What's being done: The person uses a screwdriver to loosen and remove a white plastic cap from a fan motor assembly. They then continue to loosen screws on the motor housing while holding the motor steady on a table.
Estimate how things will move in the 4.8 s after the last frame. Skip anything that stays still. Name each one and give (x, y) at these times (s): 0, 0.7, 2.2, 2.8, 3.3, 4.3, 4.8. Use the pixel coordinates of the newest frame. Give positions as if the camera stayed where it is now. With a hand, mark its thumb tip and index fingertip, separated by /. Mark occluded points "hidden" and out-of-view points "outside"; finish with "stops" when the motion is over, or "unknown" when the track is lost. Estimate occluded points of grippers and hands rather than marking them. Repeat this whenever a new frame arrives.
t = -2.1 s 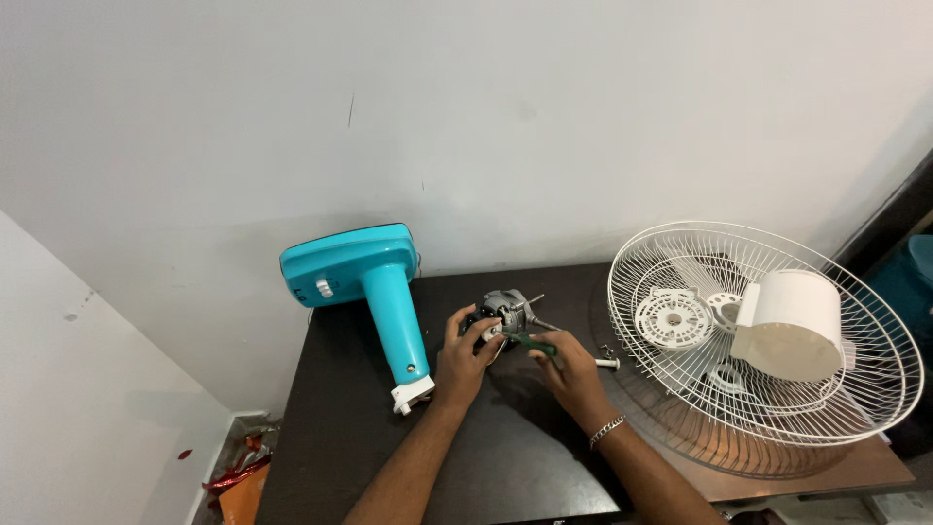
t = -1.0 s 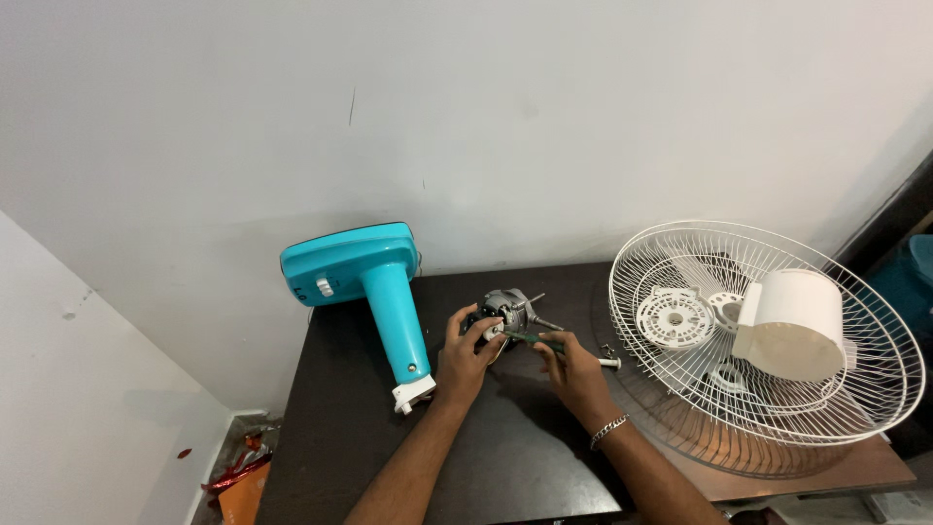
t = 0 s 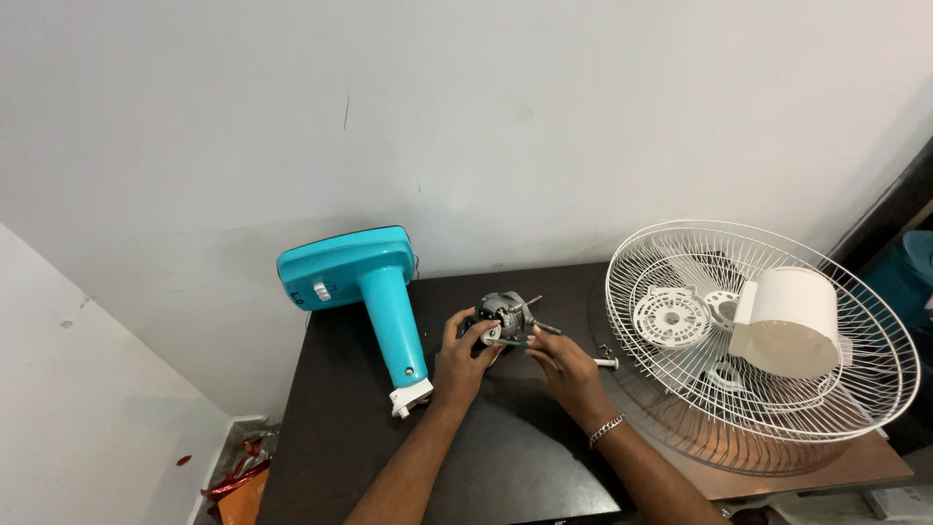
right hand: (531, 356)/(533, 327) (527, 352)/(522, 338) (526, 350)/(521, 337) (519, 347)/(521, 343) (521, 345)/(517, 335) stops

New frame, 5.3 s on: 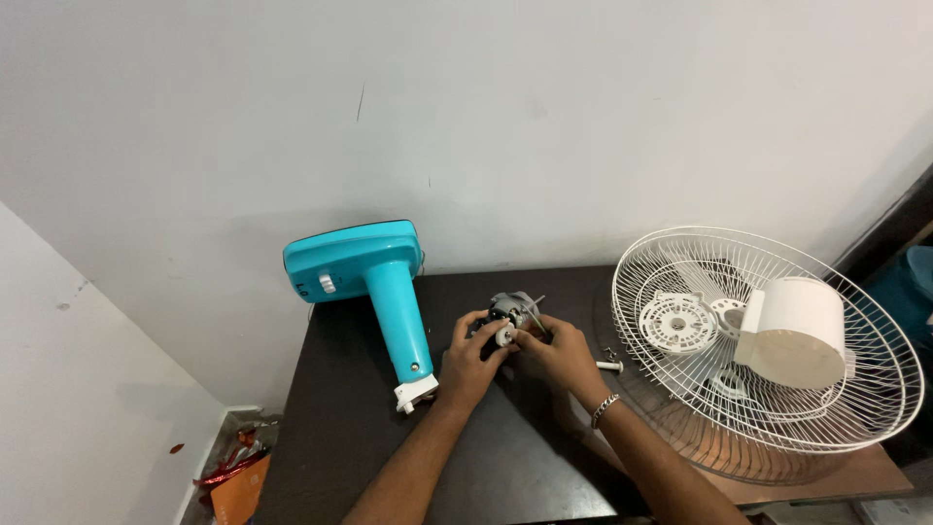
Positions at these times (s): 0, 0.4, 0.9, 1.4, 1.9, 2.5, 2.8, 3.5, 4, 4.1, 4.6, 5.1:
green-handled screwdriver: (541, 330) (537, 328) (538, 328) (545, 327) (541, 332) (555, 329) (556, 346) (582, 364) (543, 361) stops
left hand: (514, 351)/(505, 320) (513, 353)/(509, 324) (515, 352)/(510, 323) (517, 354)/(510, 326) (514, 353)/(509, 325) (509, 343)/(495, 318) (503, 341)/(486, 319) (508, 344)/(497, 314) (511, 347)/(505, 315) stops
right hand: (516, 334)/(526, 338) (512, 337)/(515, 343) (513, 337)/(515, 343) (518, 333)/(523, 341) (512, 342)/(513, 343) (538, 324)/(538, 330) (539, 349)/(547, 364) (577, 367)/(577, 357) (536, 363)/(530, 347) stops

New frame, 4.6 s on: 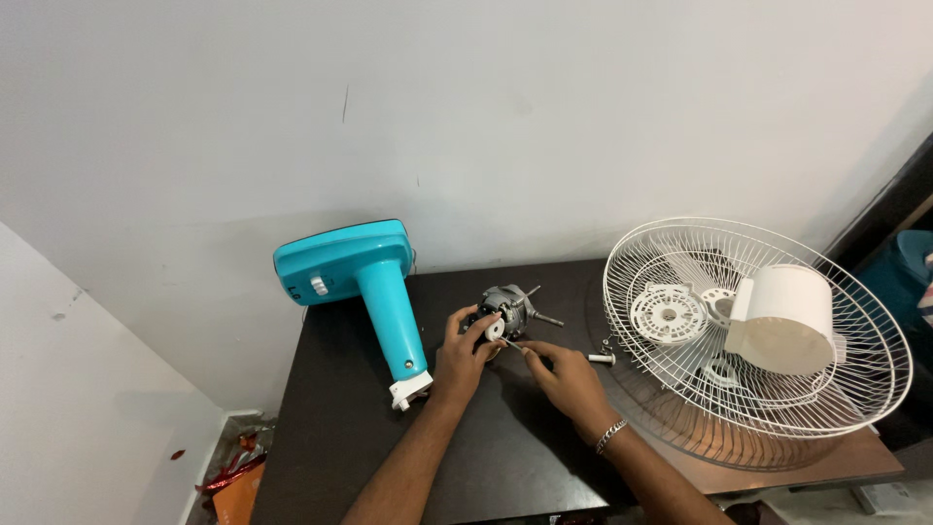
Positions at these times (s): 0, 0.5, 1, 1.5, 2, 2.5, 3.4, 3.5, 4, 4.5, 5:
right hand: (526, 353)/(521, 343) (528, 353)/(521, 345) (526, 356)/(522, 348) (524, 359)/(520, 343) (520, 348)/(513, 367) (518, 357)/(516, 345) (516, 353)/(520, 355) (515, 354)/(517, 353) (514, 350)/(518, 351) (519, 355)/(516, 348) (523, 350)/(519, 344)

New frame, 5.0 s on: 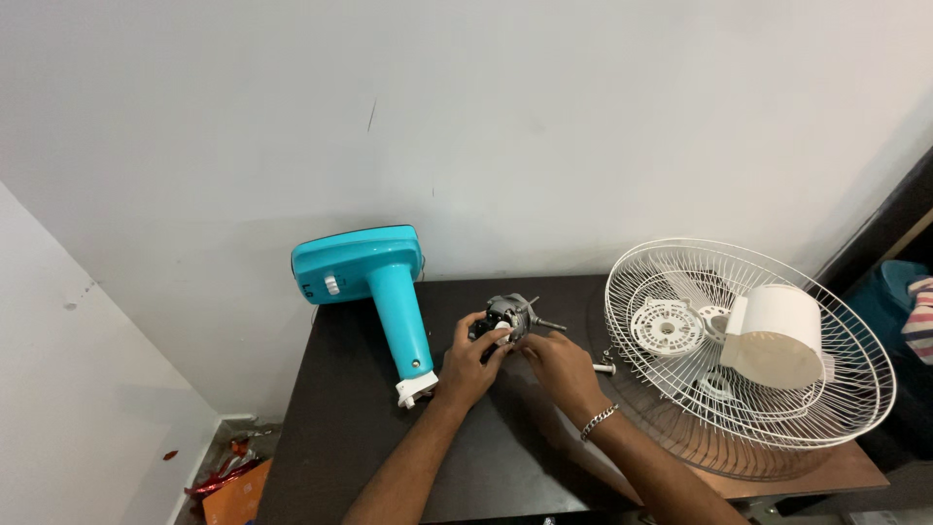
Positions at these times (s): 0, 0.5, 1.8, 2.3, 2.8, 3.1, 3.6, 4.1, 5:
right hand: (526, 352)/(522, 347) (521, 352)/(521, 344) (536, 348)/(525, 354) (529, 350)/(522, 351) (528, 353)/(524, 353) (528, 354)/(524, 346) (534, 358)/(526, 346) (541, 347)/(536, 334) (529, 361)/(540, 349)

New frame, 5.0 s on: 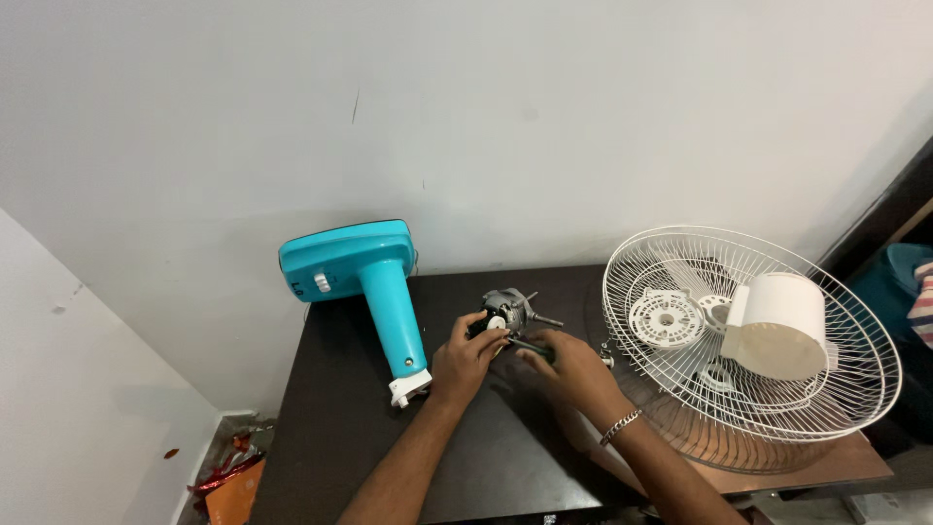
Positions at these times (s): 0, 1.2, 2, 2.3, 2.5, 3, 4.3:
green-handled screwdriver: (534, 347) (532, 354) (531, 347) (524, 354) (526, 355) (532, 339) (559, 339)
right hand: (525, 357)/(537, 343) (526, 360)/(532, 354) (533, 359)/(529, 342) (525, 362)/(524, 348) (528, 363)/(531, 357) (518, 340)/(515, 350) (554, 345)/(556, 335)

